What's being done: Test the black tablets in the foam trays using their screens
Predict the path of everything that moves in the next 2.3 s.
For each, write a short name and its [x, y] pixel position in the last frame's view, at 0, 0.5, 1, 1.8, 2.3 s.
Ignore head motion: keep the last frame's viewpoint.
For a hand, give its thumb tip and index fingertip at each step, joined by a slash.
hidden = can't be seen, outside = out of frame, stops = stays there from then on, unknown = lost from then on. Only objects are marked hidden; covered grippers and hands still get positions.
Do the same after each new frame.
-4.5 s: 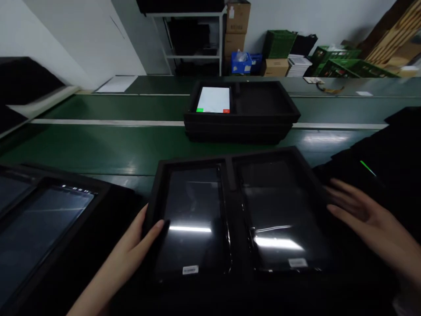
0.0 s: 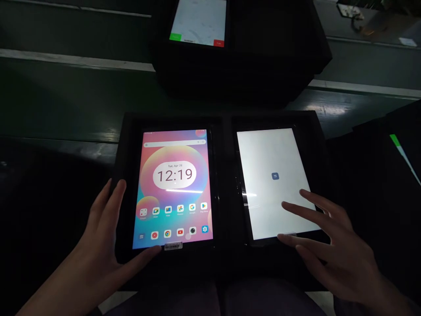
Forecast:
right hand: [296, 235]/[278, 239] [291, 228]/[275, 230] [301, 222]/[279, 216] [313, 211]/[291, 198] [275, 232]/[260, 231]

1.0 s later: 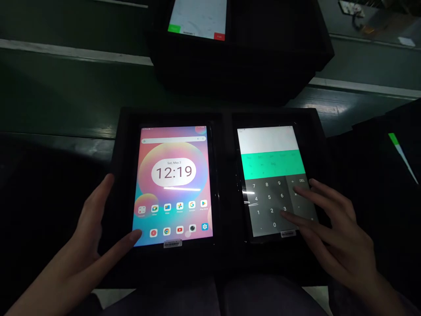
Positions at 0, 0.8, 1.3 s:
right hand: [301, 219]/[279, 213] [314, 208]/[293, 196] [275, 229]/[261, 229]

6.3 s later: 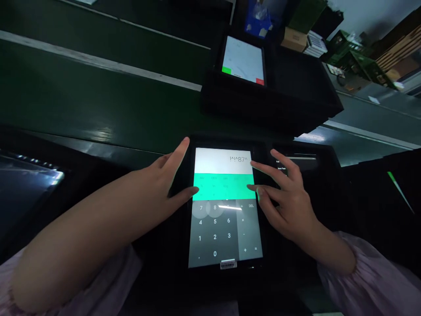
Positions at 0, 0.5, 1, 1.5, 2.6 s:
left hand: [193, 186]/[179, 136] [195, 169]/[177, 130] [204, 165]/[191, 122] [200, 156]/[184, 119] [211, 153]/[180, 118]
right hand: [253, 190]/[240, 191] [306, 177]/[290, 178] [321, 175]/[302, 174] [309, 185]/[288, 185] [313, 173]/[298, 168]

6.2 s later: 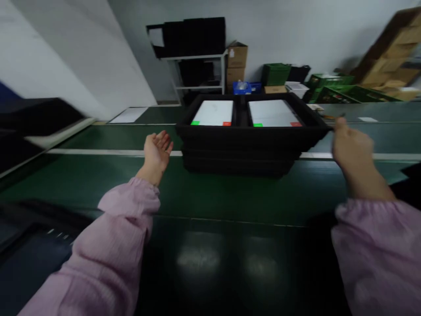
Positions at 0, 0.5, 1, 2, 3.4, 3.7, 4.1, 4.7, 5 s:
black foam tray with two tablets: [33, 255] outside [142, 315] [220, 273] [228, 262] stops
left hand: [157, 132]/[169, 133] outside outside [207, 222]/[196, 199] outside/[148, 263] outside/[154, 266] [162, 288]/[146, 251] outside/[142, 266] outside/[146, 267]
right hand: [331, 119]/[311, 129] [221, 268]/[218, 247] [224, 269]/[235, 237] [258, 228]/[263, 219] [299, 294]/[284, 287] outside/[287, 315] [297, 308]/[279, 295] outside [296, 300]/[275, 275]

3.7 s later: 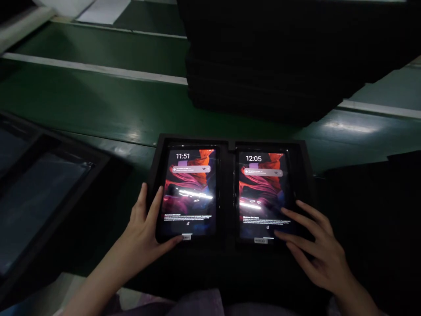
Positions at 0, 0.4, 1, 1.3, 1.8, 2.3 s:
left hand: [178, 229]/[158, 185] [167, 201]/[149, 173] [168, 225]/[147, 184] [175, 229]/[152, 186] [172, 223]/[148, 181] [168, 228]/[150, 182]
right hand: [288, 237]/[274, 234] [284, 231]/[270, 221] [281, 245]/[266, 241] [285, 226]/[272, 208] [275, 235]/[261, 232] [265, 238]/[252, 232]

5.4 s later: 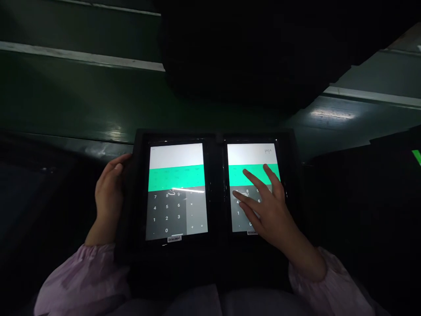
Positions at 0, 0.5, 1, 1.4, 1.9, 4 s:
black foam tray with two tablets: hidden [218, 190] [207, 190] [196, 190] [196, 184] [211, 190]
right hand: [247, 198]/[236, 192] [276, 180]/[266, 176] [271, 183]/[260, 177] [179, 182]/[180, 179] [179, 179]/[175, 175] [251, 165]/[239, 162]

